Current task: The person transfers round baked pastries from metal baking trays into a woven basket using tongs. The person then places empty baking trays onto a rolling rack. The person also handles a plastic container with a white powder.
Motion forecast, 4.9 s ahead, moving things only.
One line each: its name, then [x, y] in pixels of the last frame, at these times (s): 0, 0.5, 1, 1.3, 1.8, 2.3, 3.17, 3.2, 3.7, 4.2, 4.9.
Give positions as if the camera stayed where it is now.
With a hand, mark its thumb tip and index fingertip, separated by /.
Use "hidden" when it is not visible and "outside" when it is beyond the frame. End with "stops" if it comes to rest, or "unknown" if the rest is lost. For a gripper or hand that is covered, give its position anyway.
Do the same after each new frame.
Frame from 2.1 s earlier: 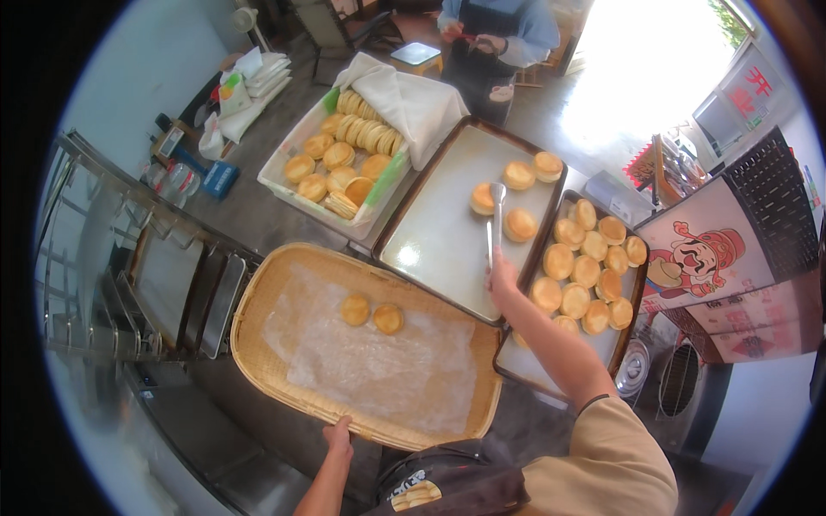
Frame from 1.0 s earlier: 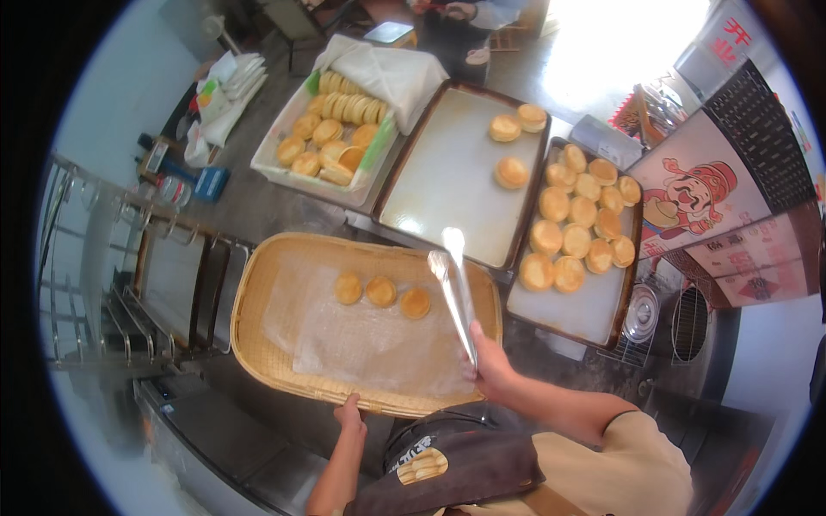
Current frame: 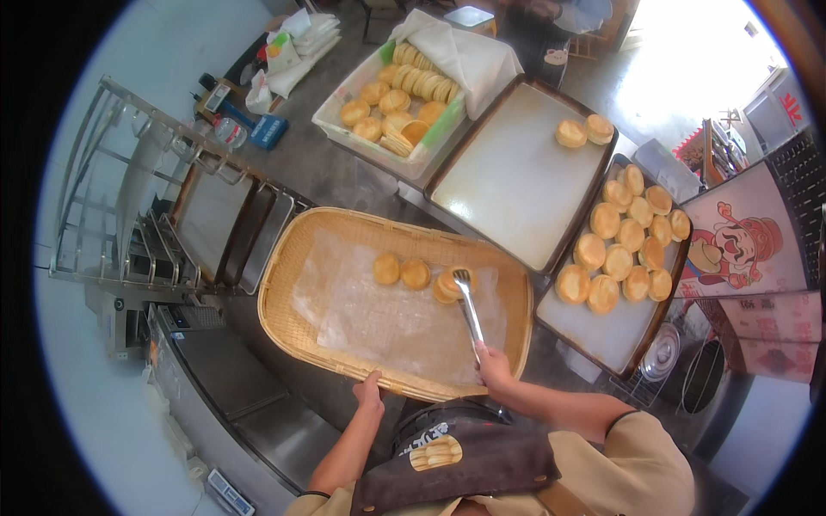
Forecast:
woven basket: [395, 304] [390, 304] [391, 308] [393, 312] [385, 305] [383, 295] [393, 305] [393, 305] [390, 303] [389, 310] [374, 341]
metal tongs: [470, 312] [464, 328] [566, 162] [561, 149] [453, 323] [484, 256] [587, 168] [587, 169] [592, 153] [515, 225] [450, 356]
round golden pastry: [444, 292] [437, 286] [437, 286] [438, 291] [432, 282] [427, 276] [433, 280] [433, 280] [431, 280] [432, 285] [416, 314]
round golden pastry: [456, 281] [471, 292] [469, 291] [470, 293] [461, 289] [458, 280] [466, 282] [466, 283] [463, 282] [464, 285] [450, 317]
round golden pastry: [570, 133] [570, 133] [571, 133] [561, 120] [425, 296] [431, 302] [441, 305] [440, 305] [439, 304] [437, 310] [418, 351]
round golden pastry: [599, 129] [599, 129] [599, 129] [599, 129] [599, 129] [599, 129] [599, 129] [599, 129] [591, 123] [483, 170] [368, 342]
left hand: [377, 370]/[374, 370] [373, 370]/[370, 371] [376, 377]/[370, 376] [381, 381]/[377, 380] [376, 374]/[373, 373] [368, 364]/[364, 363] [380, 373]/[375, 372] [380, 373]/[375, 372] [379, 374]/[374, 372] [385, 379]/[382, 379] [371, 401]/[370, 401]
right hand: [480, 338]/[475, 353] [482, 342]/[470, 360] [560, 175]/[549, 189] [559, 169]/[550, 182] [471, 341]/[470, 356] [511, 285]/[502, 299] [580, 182]/[569, 194] [580, 185]/[568, 197] [590, 160]/[582, 170] [539, 271]/[536, 288] [466, 374]/[474, 385]

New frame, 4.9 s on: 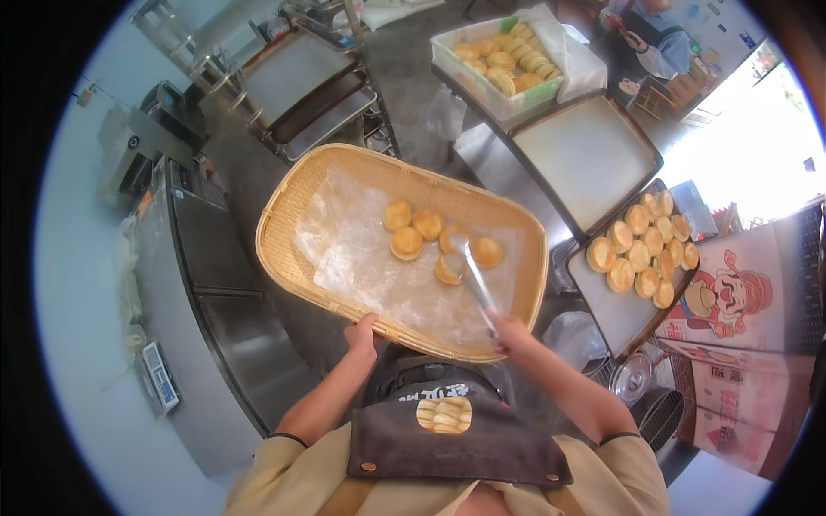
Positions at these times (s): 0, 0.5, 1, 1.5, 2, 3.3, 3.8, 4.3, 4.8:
woven basket: [401, 252] [336, 244] [322, 265] [430, 236] [445, 206] [472, 204] [478, 208] [470, 204] [465, 199]
metal tongs: [476, 286] [468, 146] [485, 213] [570, 278] [576, 292] [618, 306] [665, 311] [591, 200] [590, 282]
round golden pastry: [453, 240] [399, 235] [373, 327] [414, 316] [418, 292] [421, 286] [426, 290] [430, 287] [424, 283]
round golden pastry: [485, 252] [428, 260] [364, 375] [379, 345] [381, 317] [376, 306] [381, 306] [381, 303] [378, 300]
round golden pastry: [449, 270] [384, 268] [327, 336] [379, 295] [386, 268] [393, 254] [397, 257] [398, 250] [393, 247]
round golden pastry: [407, 243] [337, 227] [346, 262] [440, 252] [451, 230] [469, 232] [475, 235] [478, 233] [471, 227]
round golden pastry: hidden hidden hidden hidden hidden [643, 284] [680, 246] [591, 160] [560, 164]
round golden pastry: hidden hidden hidden [617, 260] [617, 260] [620, 301] [665, 301] [585, 188] [545, 213]
left hand: [374, 312]/[370, 313] [272, 292]/[275, 290] [199, 252]/[204, 235] [343, 160]/[341, 152] [366, 127]/[366, 121] [408, 99]/[409, 91] [412, 103]/[412, 95] [422, 101]/[423, 93] [412, 99]/[412, 89]
right hand: [488, 307]/[487, 324] [481, 206]/[495, 207] [456, 254]/[447, 266] [567, 305]/[542, 314] [572, 305]/[550, 312] [602, 331]/[586, 329] [652, 351]/[635, 346] [595, 226]/[582, 244] [599, 299]/[588, 314]

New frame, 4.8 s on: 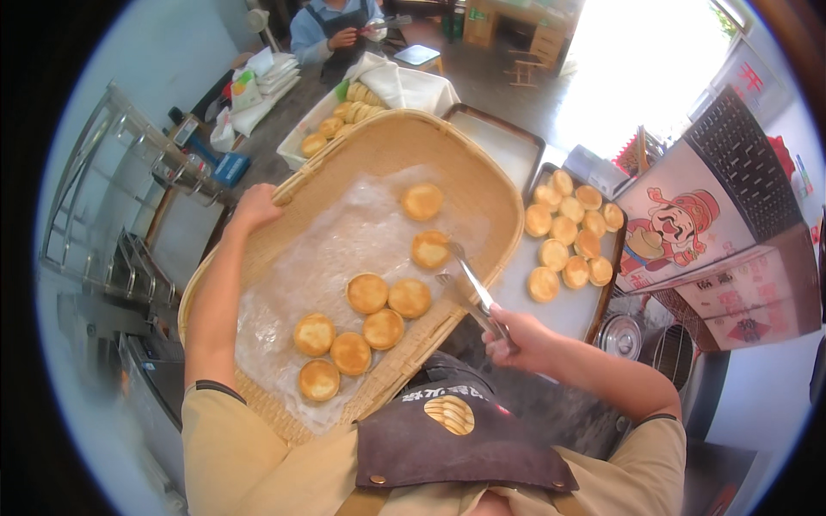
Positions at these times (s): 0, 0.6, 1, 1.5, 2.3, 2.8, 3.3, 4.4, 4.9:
metal tongs: [475, 294] [533, 343] [549, 280] [559, 278] [477, 272] [470, 292] [418, 215] [540, 225] [544, 227]
round golden pastry: [422, 201] [408, 189] [410, 190] [405, 193] [412, 220] [411, 214] [401, 177] [386, 192] [376, 191]
round golden pastry: [431, 249] [418, 238] [419, 240] [417, 242] [421, 255] [419, 251] [423, 260] [415, 259] [409, 255]
round golden pastry: [554, 254] [554, 254] [554, 252] [562, 237] [444, 225] [438, 220] [403, 226] [397, 226] [389, 224]
round golden pastry: [543, 284] [543, 284] [551, 277] [559, 278] [467, 249] [460, 246] [444, 231] [431, 229] [424, 225]
left hand: [277, 209]/[277, 200] [260, 206]/[257, 200] [263, 204]/[260, 199] [261, 211]/[258, 205] [268, 212]/[266, 205] [267, 211]/[265, 205] [273, 219]/[272, 212] [261, 220]/[258, 218] [255, 225]/[253, 222]
right hand: [492, 305]/[487, 323] [534, 370]/[523, 377] [542, 303]/[531, 310] [554, 318]/[543, 322] [483, 294]/[481, 311] [484, 319]/[479, 331] [435, 239]/[436, 254] [530, 247]/[520, 259] [536, 248]/[527, 256]

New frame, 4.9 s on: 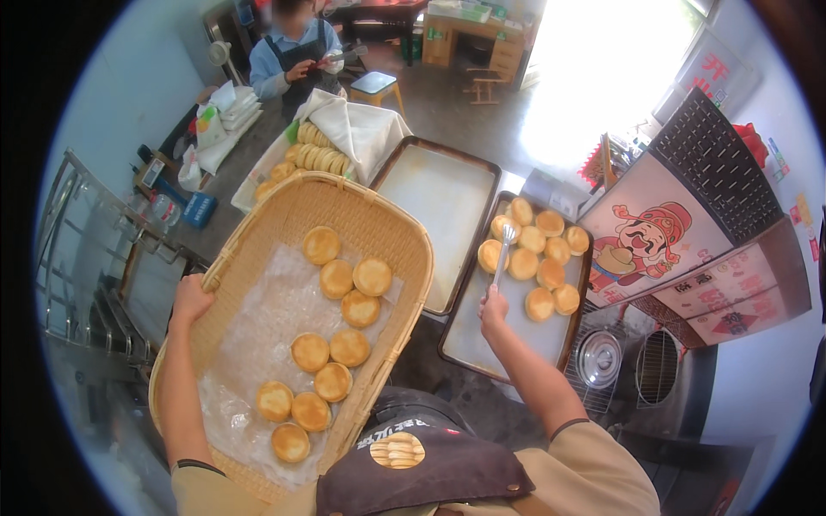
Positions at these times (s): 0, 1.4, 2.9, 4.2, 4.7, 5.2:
metal tongs: [501, 261] [323, 308] [527, 266] [281, 388] [499, 302] [511, 231]
round golden pastry: [505, 228] [291, 265] [280, 271] [295, 271] [295, 268] [283, 276]
round golden pastry: [493, 255] [292, 301] [305, 317] [315, 321] [316, 317] [308, 323]
round golden pastry: [532, 240] [532, 240] [528, 231] [278, 302] [280, 300] [270, 309]
round golden pastry: [523, 263] [523, 263] [523, 257] [274, 336] [278, 337] [273, 347]
left hand: [208, 290]/[206, 286] [219, 292]/[218, 284] [205, 302]/[202, 298] [222, 297]/[218, 290] [217, 295]/[213, 292] [207, 314]/[203, 308]
right hand: [494, 283]/[485, 292] [336, 334]/[341, 351] [519, 290]/[513, 300] [296, 391]/[298, 412] [507, 322]/[495, 337] [512, 239]/[504, 252]

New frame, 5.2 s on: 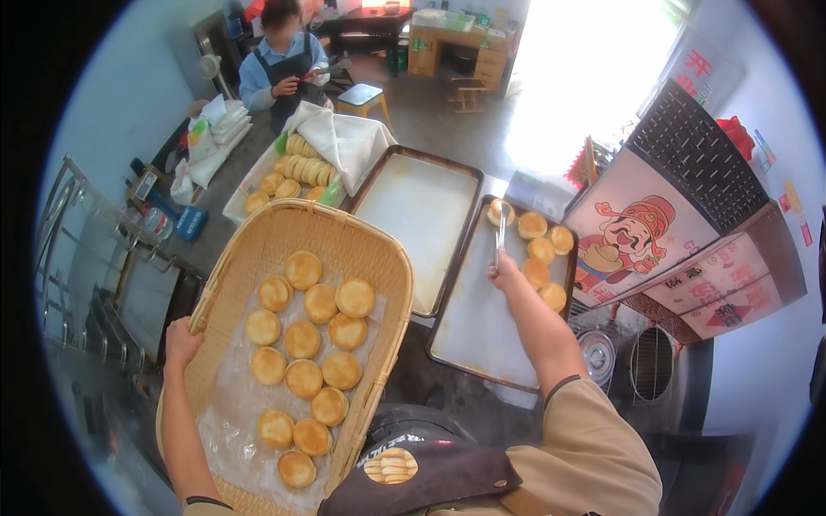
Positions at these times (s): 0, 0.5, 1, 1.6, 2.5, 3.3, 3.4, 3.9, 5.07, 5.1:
woven basket: [287, 355] [283, 359] [297, 359] [305, 354] [301, 362] [308, 356] [309, 357] [307, 359] [316, 350] [315, 348]
metal tongs: [499, 237] [470, 262] [273, 365] [384, 341] [527, 244] [321, 371] [323, 373] [322, 379] [340, 371] [348, 365]
round golden pastry: [312, 436] [316, 428] [322, 423] [322, 431] [323, 440] [332, 419] stops
round golden pastry: [297, 468] [299, 461] [301, 453] [301, 463] [306, 472] [308, 449] [309, 449] [315, 455] stops
round golden pastry: [275, 428] [278, 421] [284, 411] [286, 419] [285, 432] [293, 406] [293, 407] [292, 418] stops
round golden pastry: [303, 378] [306, 369] [319, 361] [321, 372] [316, 380] [331, 358] [332, 359] [330, 360] hidden hidden
round golden pastry: [303, 268] [305, 261] [326, 261] [331, 263] [319, 271] [345, 254] [346, 256] [343, 256] [352, 254] [351, 254]
round golden pastry: [348, 330] [350, 320] [365, 325] [373, 323] [361, 333] [383, 321] stops
round golden pastry: [320, 302] [324, 294] [341, 295] [338, 299] [335, 305] [359, 291] stops
round golden pastry: [355, 297] [360, 289] [378, 295] [388, 295] [369, 299] [398, 291] stops
round golden pastry: [275, 293] [276, 284] [295, 279] [301, 283] [288, 295] [312, 273] stops
round golden pastry: [302, 339] [305, 330] [321, 328] [322, 334] [314, 342] [335, 321] stops
round golden pastry: [263, 326] [264, 317] [284, 306] [283, 315] [279, 328] [300, 301] stops
round golden pastry: [268, 365] [271, 357] [288, 343] [285, 355] [279, 366] [300, 333] stops
round golden pastry: [501, 213] [435, 214] [228, 354] [249, 358] [245, 371] [254, 343] stops
round golden pastry: [532, 224] [532, 224] [532, 224] [532, 224] [532, 219] [275, 374] [283, 378] [280, 388] [292, 380] [292, 379]
left hand: [199, 334]/[195, 328] [205, 323]/[199, 315] [222, 306]/[218, 299] [219, 311]/[216, 304] [210, 330]/[204, 323] [228, 294]/[227, 287] [229, 294]/[228, 286] [227, 298]/[224, 291] [236, 295]/[230, 287] [235, 295]/[230, 286]
right hand: [502, 245]/[494, 258] [492, 295]/[480, 304] [303, 380]/[318, 395] [436, 375]/[426, 384] [524, 248]/[516, 262] [368, 377]/[386, 381] [362, 375]/[374, 371] [356, 381]/[379, 385] [389, 392]/[388, 374] [406, 386]/[405, 369]

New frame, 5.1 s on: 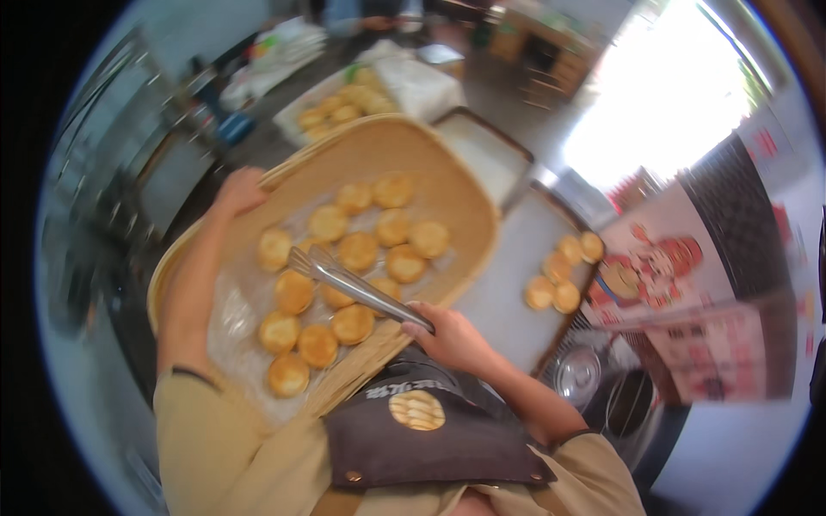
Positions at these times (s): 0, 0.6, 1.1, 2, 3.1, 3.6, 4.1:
woven basket: [327, 268] [330, 257] [328, 256] [335, 273] [351, 265] [356, 267] [345, 263]
metal tongs: [359, 289] [522, 329] [547, 285] [313, 290] [531, 312] [566, 306] [578, 272]
round golden pastry: [279, 332] [275, 327] [277, 331] [288, 320] [289, 319] [287, 322] [285, 331]
round golden pastry: hidden [336, 280] [336, 280] [356, 283] [358, 284] [353, 283] [346, 286]
round golden pastry: [392, 190] [390, 180] [386, 179] [415, 190] [427, 197] [421, 193] [403, 188]
round golden pastry: [405, 263] [402, 256] [400, 254] [421, 268] [425, 273] [421, 270] [413, 264]
round golden pastry: [392, 227] [390, 218] [387, 217] [413, 231] [422, 234] [416, 231] [401, 226]
round golden pastry: [429, 237] [424, 229] [423, 228] [448, 247] [454, 253] [448, 248] [434, 239]
round golden pastry: [354, 197] [352, 187] [347, 188] [377, 193] [389, 196] [383, 193] [364, 193]
round golden pastry: [357, 252] [355, 243] [352, 243] [376, 249] [381, 252] [376, 251] [364, 250]
round golden pastry: [328, 223] [325, 216] [322, 215] [348, 216] [357, 218] [351, 217] [337, 220]
round golden pastry: [314, 254] [307, 249] [306, 251] [331, 249] [334, 249] [329, 250] [319, 254]
round golden pastry: [274, 249] [271, 242] [269, 244] [294, 229] [299, 233] [294, 235] [283, 243]
round golden pastry: [294, 292] [293, 286] [293, 288] hidden [311, 280] [308, 283] [306, 289]
round golden pastry: [556, 267] [556, 267] [553, 255] [263, 259] [267, 254] [264, 260] [257, 273]
round golden pastry: [538, 293] [538, 293] [546, 281] [295, 289] [256, 295] [254, 301] [251, 315]
round golden pastry: [565, 297] [565, 297] [565, 297] [565, 297] [565, 297] [569, 285] [576, 255]
left hand: [265, 194]/[263, 185] [255, 184]/[254, 179] [253, 186]/[251, 180] [300, 171]/[287, 172] [301, 174]/[290, 173] [289, 178]/[278, 174] [273, 188]/[263, 184]
right hand: [410, 327]/[413, 310] [511, 351]/[498, 357] [536, 305]/[524, 311] [348, 318]/[354, 342] [538, 366]/[526, 373] [552, 324]/[541, 334] [569, 286]/[556, 295]

